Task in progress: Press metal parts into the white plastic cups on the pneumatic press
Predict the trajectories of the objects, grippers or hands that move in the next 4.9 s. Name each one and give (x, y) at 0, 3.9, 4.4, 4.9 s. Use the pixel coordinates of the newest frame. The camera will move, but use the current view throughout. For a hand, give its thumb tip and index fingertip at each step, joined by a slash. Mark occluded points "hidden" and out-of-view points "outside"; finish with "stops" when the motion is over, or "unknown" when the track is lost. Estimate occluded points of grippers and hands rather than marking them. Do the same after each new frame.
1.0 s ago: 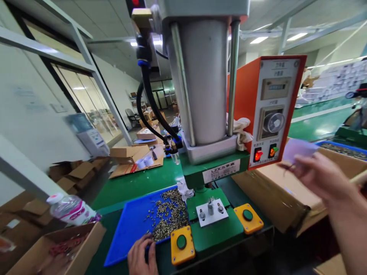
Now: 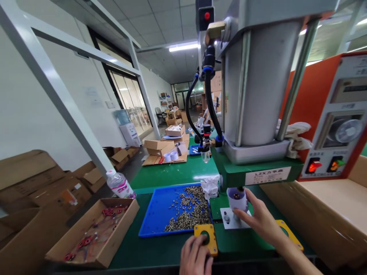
white plastic cup: (237, 200) hidden (240, 179) (238, 196)
right hand: (234, 208)/(234, 192) (281, 212)/(277, 214) (278, 199)/(275, 198) (235, 208)/(238, 183)

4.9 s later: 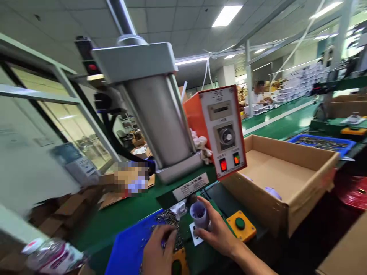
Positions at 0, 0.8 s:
right hand: (200, 229)/(198, 200) (195, 223)/(193, 201)

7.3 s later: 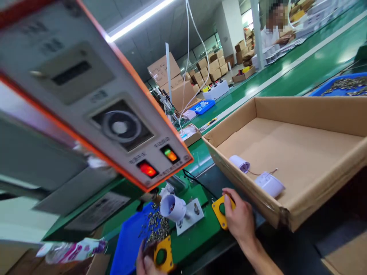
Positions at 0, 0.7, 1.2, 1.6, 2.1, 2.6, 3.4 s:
right hand: (228, 196)/(222, 191) (231, 204)/(228, 198) (234, 206)/(231, 198) (230, 204)/(230, 196) (223, 212)/(222, 203) (270, 243)/(268, 231) (232, 221)/(231, 211)

